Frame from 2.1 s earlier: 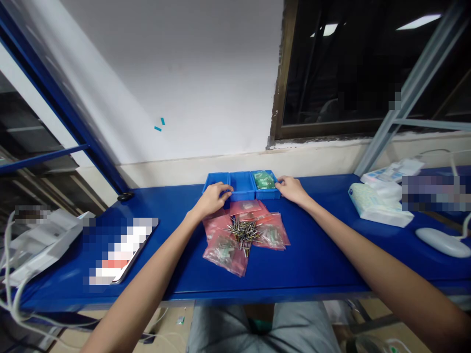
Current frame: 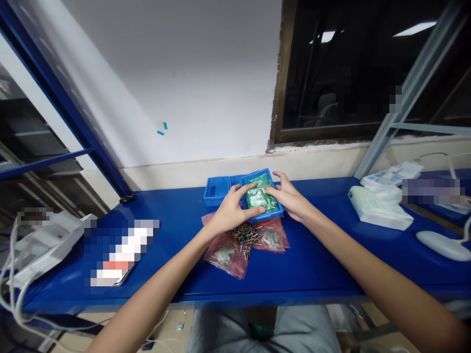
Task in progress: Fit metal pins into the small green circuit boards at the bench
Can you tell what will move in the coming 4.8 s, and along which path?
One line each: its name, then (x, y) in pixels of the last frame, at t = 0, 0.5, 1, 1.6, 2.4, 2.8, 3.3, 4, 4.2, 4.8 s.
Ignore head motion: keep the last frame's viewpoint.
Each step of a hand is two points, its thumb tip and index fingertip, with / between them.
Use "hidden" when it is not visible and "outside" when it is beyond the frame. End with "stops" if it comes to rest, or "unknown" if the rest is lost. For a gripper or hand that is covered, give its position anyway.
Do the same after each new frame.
blue plastic bin: (261, 195) (262, 194) (265, 191) (264, 194) (263, 195) (262, 195) (269, 193) (266, 197) (268, 198) (271, 193)
bunch of green bags of parts: (257, 198) (256, 196) (231, 192) hidden hidden hidden hidden hidden hidden hidden
bunch of green bags of parts: hidden hidden hidden hidden (260, 198) (258, 200) (234, 215) hidden hidden hidden
bunch of green bags of parts: hidden hidden hidden hidden hidden hidden hidden (264, 208) (247, 199) (248, 214)
left hand: (264, 209)/(260, 183) (254, 201)/(253, 194) (240, 195)/(233, 189) (249, 209)/(244, 189) (261, 210)/(262, 190) (254, 207)/(257, 203) (246, 217)/(239, 199) (261, 217)/(268, 205) (252, 202)/(249, 196) (256, 211)/(244, 191)

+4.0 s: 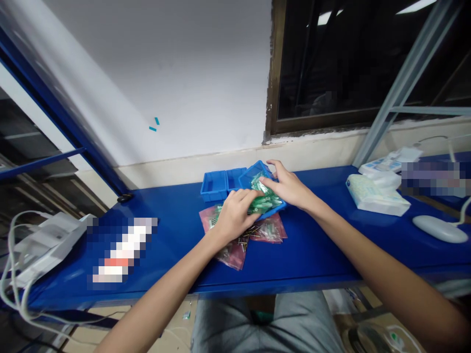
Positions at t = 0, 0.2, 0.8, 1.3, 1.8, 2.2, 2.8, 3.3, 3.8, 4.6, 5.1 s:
blue plastic bin: (262, 189) (264, 191) (267, 186) (264, 181) (266, 179) (267, 176) (263, 165) (260, 167) (261, 168) (280, 172) (264, 177)
bunch of green bags of parts: (261, 200) (242, 192) (245, 207) hidden hidden hidden hidden hidden hidden hidden hidden
bunch of green bags of parts: hidden hidden (266, 190) (266, 195) (262, 201) (267, 219) stops
small green bag of parts: hidden hidden hidden hidden hidden hidden hidden hidden hidden (248, 189) (270, 198)
left hand: (258, 209)/(264, 197) (248, 195)/(244, 189) (252, 204)/(240, 185) (268, 199)/(265, 190) (255, 192)/(255, 189) (254, 197)/(250, 192) (266, 187)/(265, 171) (267, 188)/(265, 178) (267, 193)/(268, 187) (253, 199)/(246, 189) (229, 188)/(233, 182)
right hand: (261, 178)/(264, 161) (262, 180)/(264, 163) (265, 179)/(268, 157) (265, 177)/(269, 152) (269, 177)/(269, 150) (271, 175)/(270, 147) (271, 173)/(278, 141) (269, 179)/(275, 143) (268, 179)/(274, 145) (286, 164)/(292, 160) (268, 174)/(270, 169)

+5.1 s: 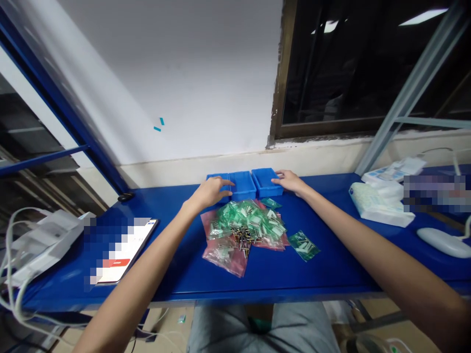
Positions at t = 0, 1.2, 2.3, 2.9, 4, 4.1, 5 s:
small green bag of parts: (303, 245) (303, 245) (307, 242) (246, 193) (248, 195) (246, 193) (257, 181)
left hand: (232, 192)/(235, 185) (197, 231)/(200, 223) (203, 233)/(208, 229) (239, 196)/(244, 191) (244, 203)/(249, 188) (243, 201)/(245, 186) (247, 183)/(253, 181)
right hand: (271, 179)/(273, 174) (293, 224)/(287, 214) (300, 246)/(301, 234) (246, 199)/(242, 186) (254, 196)/(251, 199) (255, 195)/(251, 193) (261, 188)/(259, 179)

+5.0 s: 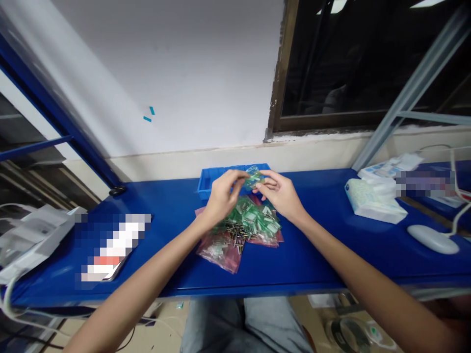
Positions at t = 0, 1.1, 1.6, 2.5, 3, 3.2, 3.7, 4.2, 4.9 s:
thin metal pin: hidden hidden hidden hidden (240, 212) (239, 201) (236, 191) (239, 195) (242, 195)
left hand: (242, 180)/(248, 178) (227, 195)/(233, 192) (219, 193)/(225, 191) (232, 234)/(234, 231) (236, 213)/(236, 217) (236, 199)/(237, 201) (231, 192)/(236, 187) (234, 196)/(238, 191) (240, 203)/(244, 198)
right hand: (256, 184)/(255, 176) (263, 187)/(258, 185) (261, 178)/(251, 178) (243, 227)/(242, 231) (241, 217)/(239, 218) (239, 211)/(239, 210) (239, 193)/(237, 200) (243, 195)/(242, 200) (244, 195)/(240, 195)

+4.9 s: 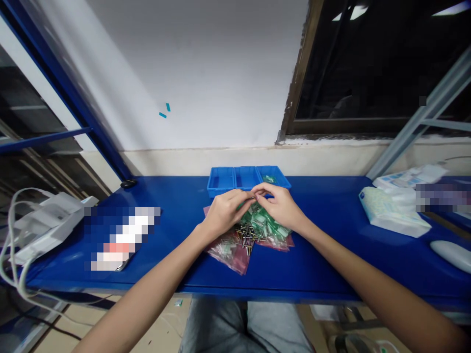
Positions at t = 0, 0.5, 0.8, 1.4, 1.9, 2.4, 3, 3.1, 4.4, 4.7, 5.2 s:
small green bag of parts: hidden hidden hidden hidden hidden hidden (250, 205) (250, 205) (252, 189) stops
left hand: (252, 202)/(256, 198) (249, 199)/(254, 196) (248, 199)/(252, 197) (249, 196)/(249, 194) (247, 193)/(247, 190) (234, 189)/(239, 186) (251, 205)/(248, 202) (250, 204)/(248, 202) (245, 194)/(242, 189) (248, 200)/(253, 188) (247, 197)/(251, 185)
right hand: (256, 195)/(252, 195) (251, 200)/(254, 207) (254, 191)/(255, 200) (256, 194)/(251, 192) (257, 189)/(252, 193) (265, 189)/(262, 192) (261, 200)/(256, 195) (261, 199)/(256, 194) (254, 194)/(266, 204) (255, 195)/(264, 203) (255, 194)/(255, 197)

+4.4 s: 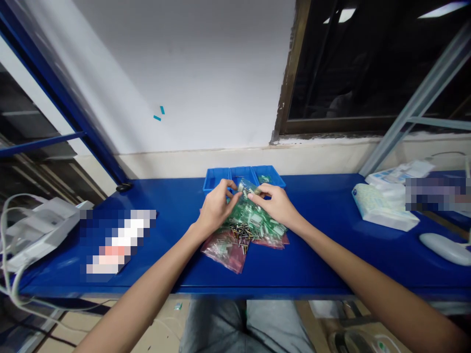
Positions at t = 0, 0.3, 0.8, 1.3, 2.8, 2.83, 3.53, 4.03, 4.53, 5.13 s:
small green bag of parts: (247, 189) (249, 189) (247, 188) (247, 190) (267, 179) stops
pink bag of parts: (224, 251) (224, 251) (224, 251) (224, 251) (224, 251) (224, 251) (223, 251) (215, 252) (193, 252) (244, 198)
left hand: (240, 194)/(237, 189) (243, 200)/(248, 189) (243, 197)/(246, 186) (245, 203)/(242, 202) (231, 203)/(234, 199) (229, 209)/(231, 204) (211, 246)/(207, 230) (204, 244)/(202, 231) (179, 235)/(170, 233) (231, 186)/(232, 186)
right hand: (250, 194)/(261, 203) (250, 195)/(259, 202) (249, 194)/(249, 197) (256, 189)/(250, 184) (261, 189)/(256, 192) (256, 195)/(251, 196) (235, 239)/(221, 230) (232, 251)/(216, 230) (231, 252)/(218, 237) (255, 199)/(242, 194)

